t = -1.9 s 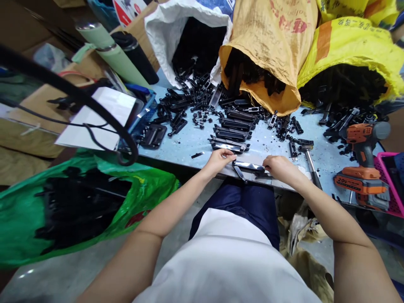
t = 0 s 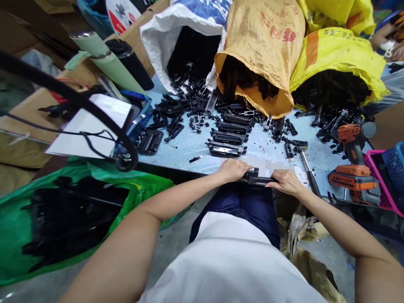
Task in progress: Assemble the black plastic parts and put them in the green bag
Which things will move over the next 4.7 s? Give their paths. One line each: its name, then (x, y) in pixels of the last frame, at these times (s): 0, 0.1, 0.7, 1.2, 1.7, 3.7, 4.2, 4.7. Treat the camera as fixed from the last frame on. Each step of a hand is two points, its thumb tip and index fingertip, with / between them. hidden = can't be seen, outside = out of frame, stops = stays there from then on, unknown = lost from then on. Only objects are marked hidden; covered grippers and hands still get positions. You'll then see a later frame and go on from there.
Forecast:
orange cordless drill: (353, 151) (353, 151) (353, 151) (353, 151) (353, 151) (239, 78) (234, 90) (227, 104)
black plastic bracket body: (247, 174) (247, 175) (251, 176) (248, 178) (259, 246) hidden hidden hidden
long black plastic arm: (264, 180) (263, 184) (278, 180) (264, 184) (277, 255) hidden hidden hidden
left hand: (250, 166)/(242, 170) (250, 169)/(243, 174) (251, 166)/(241, 170) (251, 175)/(237, 175) (236, 255)/(262, 228) (259, 137)/(249, 122) (259, 137)/(247, 125) (252, 151)/(242, 136)
right hand: (264, 186)/(272, 183) (266, 187)/(271, 186) (251, 182)/(253, 169) (265, 191)/(277, 184) (280, 244)/(254, 219) (232, 98)/(236, 94) unknown

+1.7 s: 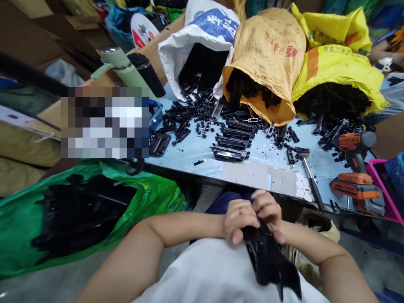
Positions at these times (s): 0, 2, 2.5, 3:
orange cordless drill: (355, 158) (239, 87) (233, 98) (226, 111)
left hand: (237, 254)/(263, 231) (262, 143)/(252, 129) (261, 143)/(251, 132) (254, 157)/(245, 142)
right hand: (281, 247)/(255, 222) (237, 106)/(241, 103) unknown

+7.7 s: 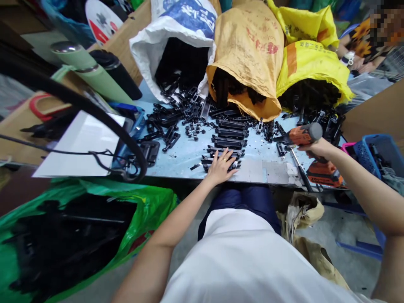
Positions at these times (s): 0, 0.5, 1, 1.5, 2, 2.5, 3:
orange cordless drill: (314, 145) (335, 147) (331, 147) stops
stack of assembled black brackets: (227, 143) (227, 143) (228, 145) (228, 146) (234, 154) (84, 190) (110, 198)
left hand: (236, 169)/(235, 160) (236, 167)/(236, 166) (237, 171)/(236, 165) (225, 157)/(226, 161) (221, 157)/(224, 155) outside/(44, 198) (120, 209)/(87, 211)
right hand: (296, 149)/(295, 142) (326, 145)/(336, 147) (241, 130)/(235, 127) (226, 137)/(224, 127) (230, 151)/(227, 142) (65, 199)/(79, 173) (97, 213)/(95, 195)

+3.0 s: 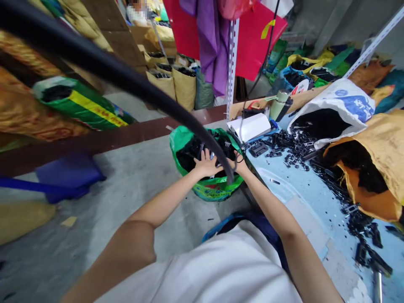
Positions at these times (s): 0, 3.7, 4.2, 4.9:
orange woven sack: (372, 160) (372, 160) (372, 160) (386, 158)

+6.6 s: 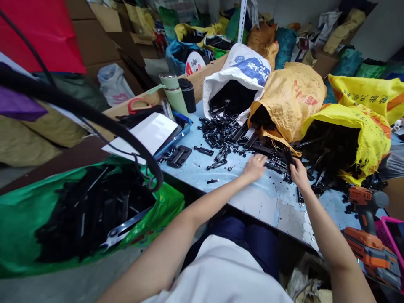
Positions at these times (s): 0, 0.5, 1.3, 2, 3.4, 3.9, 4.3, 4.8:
long black plastic arm: hidden hidden hidden hidden (297, 198) (272, 218) stops
black plastic bracket body: (290, 160) (273, 189) (270, 206) (270, 203) (253, 199) (249, 200) stops
short black plastic link: (217, 164) (228, 160) (257, 196) (264, 203) hidden hidden hidden hidden
left hand: (263, 166)/(266, 158) (228, 163)/(227, 160) (258, 196)/(261, 193) (265, 203)/(270, 192) (258, 206)/(260, 199) (265, 223)/(264, 204) (261, 218)/(262, 200) (264, 218)/(261, 204)
right hand: (289, 162)/(286, 159) (273, 187)/(269, 184) (273, 199)/(268, 189) (270, 206)/(269, 189) (296, 203)/(296, 197) (269, 219)/(273, 217) (271, 216)/(273, 214) (272, 215)/(274, 213)

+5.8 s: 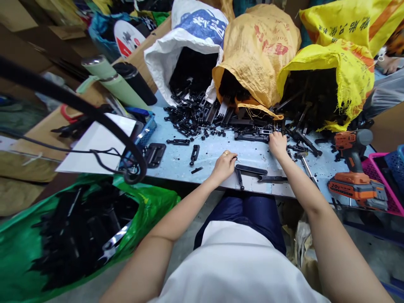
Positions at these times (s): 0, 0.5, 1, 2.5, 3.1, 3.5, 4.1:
long black plastic arm: (273, 179) (273, 179) (273, 179) (273, 178) (271, 179) (268, 184) (284, 248)
black plastic bracket body: (251, 170) (252, 169) (254, 170) (253, 172) (251, 174) (254, 178) (265, 241)
left hand: (233, 159)/(238, 157) (233, 163)/(239, 164) (236, 166)/(241, 168) (264, 181)/(262, 171) (263, 181)/(261, 169) (256, 179)/(247, 177) (251, 227)/(266, 223)
right hand: (272, 138)/(270, 139) (271, 154)/(270, 152) (265, 172)/(263, 172) (267, 180)/(264, 170) (267, 182)/(267, 171) (267, 188)/(277, 182) (289, 232)/(256, 207)

